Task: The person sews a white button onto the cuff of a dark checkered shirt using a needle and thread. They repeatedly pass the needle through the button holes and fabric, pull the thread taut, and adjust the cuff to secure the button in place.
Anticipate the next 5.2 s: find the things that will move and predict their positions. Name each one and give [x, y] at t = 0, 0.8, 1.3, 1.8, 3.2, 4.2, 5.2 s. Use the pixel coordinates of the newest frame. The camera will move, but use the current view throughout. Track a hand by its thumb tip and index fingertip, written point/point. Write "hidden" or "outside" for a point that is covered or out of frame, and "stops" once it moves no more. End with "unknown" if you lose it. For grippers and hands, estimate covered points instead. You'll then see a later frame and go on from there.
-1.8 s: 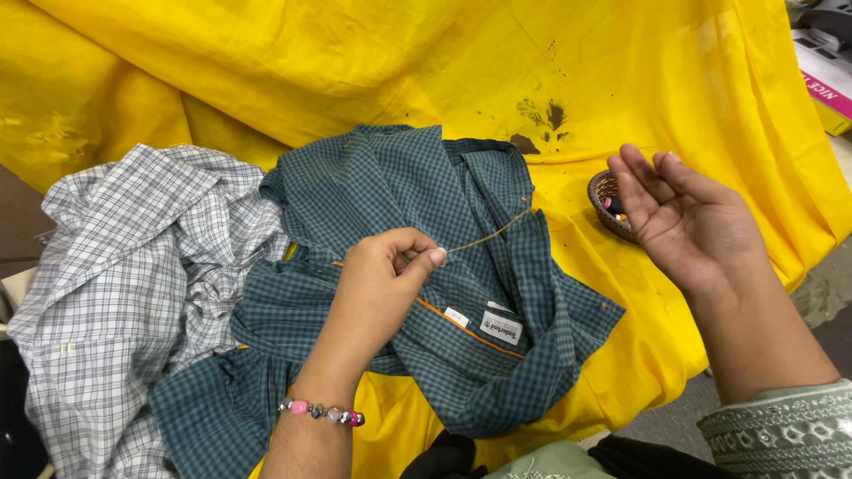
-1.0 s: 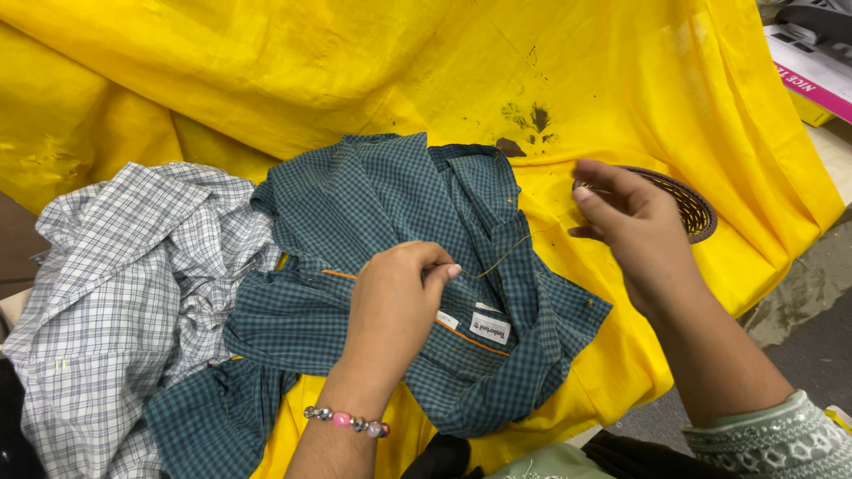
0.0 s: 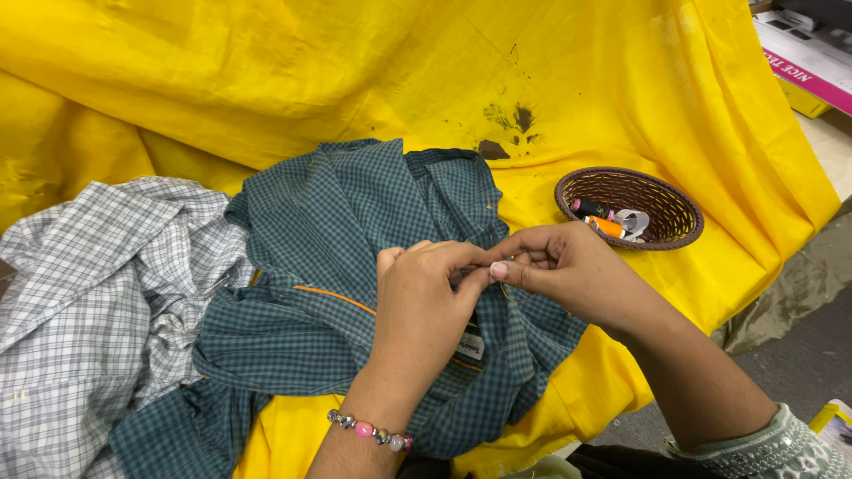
dark teal checkered shirt: [359, 273] [376, 280] [370, 288] [400, 287] [395, 269] [443, 295] [441, 303]
needle with yellow thread: [487, 265] [569, 219] [565, 219] [518, 218] [531, 153] [598, 70] [611, 65]
left hand: [491, 271]/[488, 271] [507, 302]/[478, 247] [433, 268]/[462, 253] [526, 173]/[519, 149] [315, 27]/[309, 111] [523, 147]/[508, 143] [536, 152]/[517, 154]
right hand: [498, 272]/[489, 267] [576, 231]/[565, 222] [583, 229]/[567, 222] [513, 229]/[520, 217] [535, 163]/[531, 167] [616, 90]/[591, 102] [633, 79]/[624, 96]

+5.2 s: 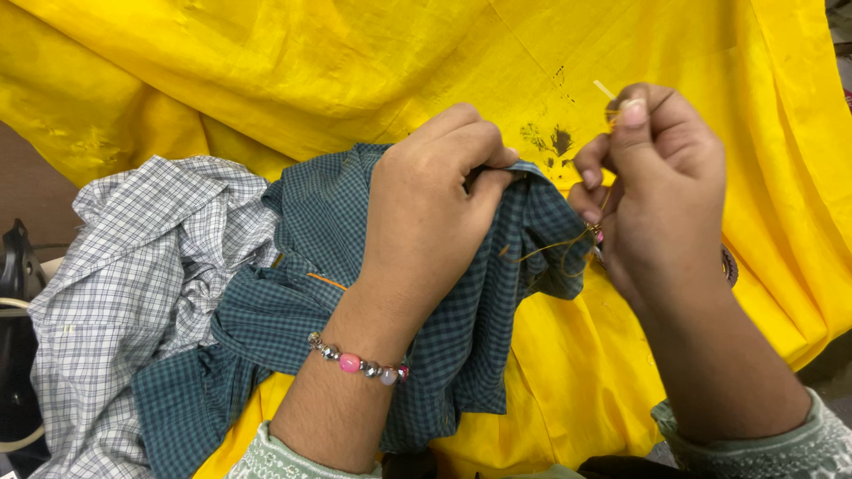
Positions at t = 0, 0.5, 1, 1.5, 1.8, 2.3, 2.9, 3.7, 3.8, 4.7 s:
dark teal checkered shirt: [426, 299] [428, 297] [422, 280] [398, 278] [391, 276] [396, 288] [415, 293] [447, 304] [451, 302] [459, 287]
needle with yellow thread: [607, 92] [569, 112] [555, 160] [575, 135] [581, 157] [518, 187] [515, 186] [530, 170] [527, 170] [552, 160]
left hand: [515, 165]/[495, 165] [512, 165]/[496, 166] [527, 178]/[514, 177] [522, 202]/[512, 194] [543, 232]/[526, 202] [509, 209]/[503, 202] [498, 212]/[485, 214] [500, 224]/[488, 228] [505, 218]/[486, 221] [472, 229]/[462, 213]
right hand: [627, 107]/[619, 123] [559, 154]/[552, 145] [557, 173]/[560, 176] [586, 144]/[581, 164] [588, 153]/[577, 179] [524, 218]/[511, 212] [514, 220]/[510, 211] [536, 191]/[519, 193] [536, 191]/[519, 193] [555, 180]/[547, 182]

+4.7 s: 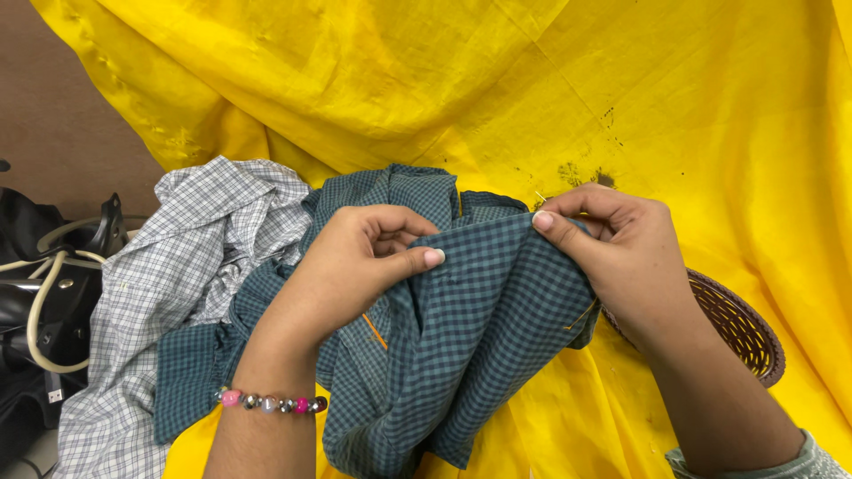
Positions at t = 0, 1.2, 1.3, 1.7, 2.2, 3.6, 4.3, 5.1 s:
dark teal checkered shirt: [426, 313] [428, 308] [427, 307] [422, 312] [413, 309] [407, 306] [416, 307] [386, 298]
needle with yellow thread: [541, 202] [516, 215] [515, 213] [518, 222] [503, 195] [494, 215] [507, 203] [521, 207]
left hand: [442, 259]/[442, 243] [494, 250]/[490, 246] [493, 249]/[491, 244] [492, 246]/[493, 243] [473, 222]/[466, 220] [469, 194]/[474, 206] [485, 192]/[497, 205] [467, 233]/[476, 243]
right hand: [540, 223]/[536, 223] [518, 238]/[506, 236] [521, 239]/[503, 230] [529, 235]/[503, 224] [507, 217]/[504, 191] [504, 224]/[491, 219] [507, 223]/[492, 216] [520, 215]/[523, 216]

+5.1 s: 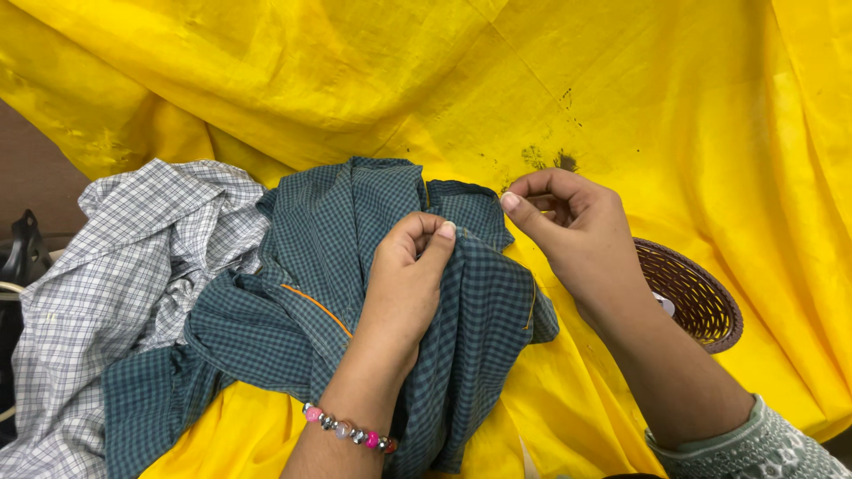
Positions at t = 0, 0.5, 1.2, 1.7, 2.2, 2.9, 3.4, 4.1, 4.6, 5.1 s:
needle with yellow thread: [506, 193] [478, 254] [656, 148] [702, 198] [677, 269] [580, 257] [581, 270] [588, 218] [617, 216] [592, 237]
small white button: hidden hidden hidden hidden hidden hidden hidden [588, 221] [619, 219] [589, 245]
left hand: [452, 224]/[461, 234] [471, 247]/[477, 253] [347, 236]/[358, 241] [392, 246]/[405, 251] [463, 261]/[471, 266] [478, 268]/[483, 277] [489, 272]/[493, 277] [488, 266]/[476, 253] [524, 259]/[524, 242] [593, 259]/[589, 232]
right hand: [507, 202]/[508, 202] [485, 259]/[493, 251] [640, 166]/[653, 159] [708, 201]/[710, 211] [658, 274]/[655, 273] [579, 266]/[584, 263] [581, 273]/[588, 268] [595, 220]/[602, 224] [623, 219]/[633, 216] [598, 234]/[591, 244]

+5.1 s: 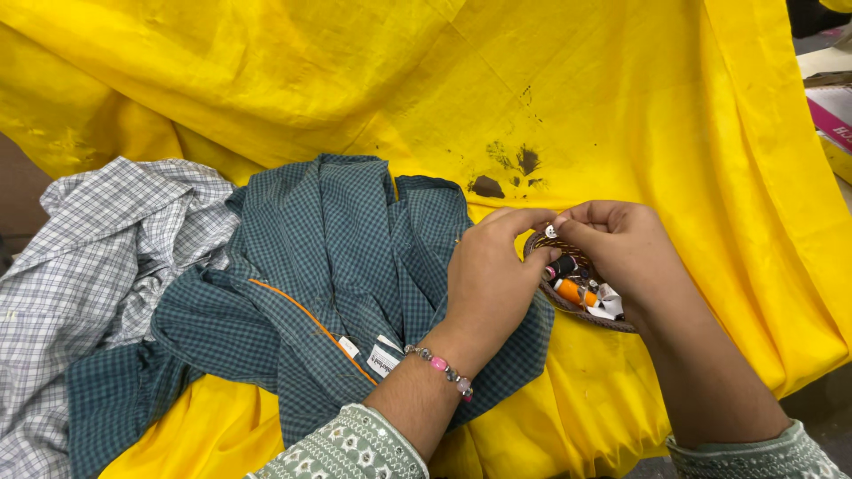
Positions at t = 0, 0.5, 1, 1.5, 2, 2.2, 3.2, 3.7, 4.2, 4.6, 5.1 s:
needle with yellow thread: [554, 224] [513, 224] [480, 208] [444, 191] [445, 156] [439, 149] [415, 223] [394, 227] [425, 173] [569, 103] [605, 107]
small white button: [551, 232] [503, 232] [468, 206] [428, 169] [428, 135] [418, 131] [416, 244] [405, 243] [395, 242] [319, 251] [338, 293]
left hand: [551, 244]/[548, 218] [504, 232]/[495, 225] [467, 212]/[467, 197] [431, 176]/[434, 158] [428, 146]/[429, 124] [422, 141]/[423, 119] [411, 239]/[412, 230] [392, 236]/[391, 230] [398, 245]/[387, 247] [318, 258]/[313, 254] [340, 299]/[346, 285]
right hand: [558, 221]/[553, 231] [524, 223]/[516, 241] [493, 217]/[485, 209] [451, 212]/[444, 180] [456, 179]/[448, 155] [452, 168]/[444, 147] [428, 223]/[409, 214] [408, 229]/[399, 219] [432, 177]/[430, 176] [564, 115]/[566, 116] [592, 117]/[594, 127]

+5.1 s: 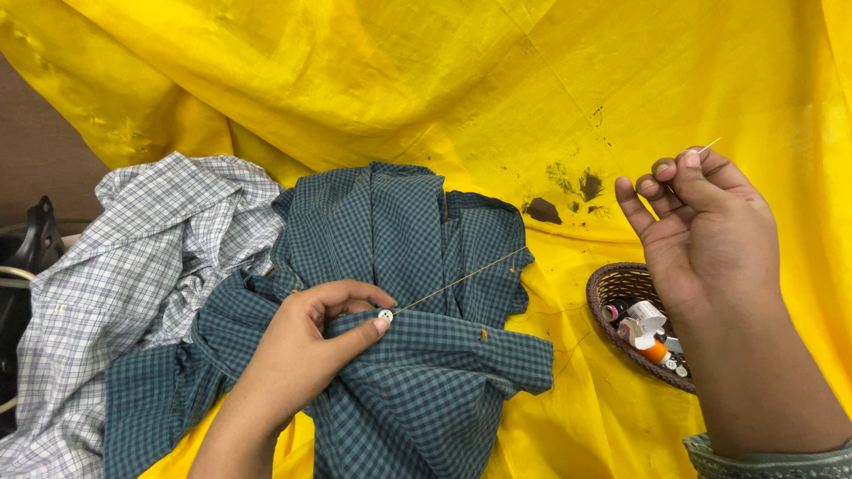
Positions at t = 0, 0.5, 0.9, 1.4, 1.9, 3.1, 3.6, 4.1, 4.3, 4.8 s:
dark teal checkered shirt: [379, 326] [386, 324] [397, 322] [389, 328] [373, 338] [357, 342] [359, 340] [357, 337] [356, 335] [332, 322]
needle with yellow thread: [707, 146] [745, 141] [756, 157] [730, 194] [502, 238] [545, 201] [504, 235] [507, 230] [510, 232] [519, 259]
small white button: [385, 317] [422, 315] [432, 319] [437, 321] [488, 231] [487, 210] [493, 219] [494, 217] [491, 222] [491, 257]
left hand: [387, 324]/[394, 308] [416, 321]/[422, 310] [428, 321]/[438, 310] [436, 329]/[444, 316] [485, 235]/[498, 215] [480, 222]/[482, 187] [486, 226]/[488, 195] [487, 223]/[488, 196] [485, 226]/[490, 199] [485, 252]/[493, 232]
right hand: [687, 156]/[690, 167] [722, 155]/[726, 158] [746, 163]/[752, 167] [735, 184]/[738, 188] [501, 267]/[502, 232] [546, 224]/[559, 165] [515, 250]/[518, 233] [519, 250]/[522, 229] [523, 253]/[526, 234] [539, 271]/[536, 268]

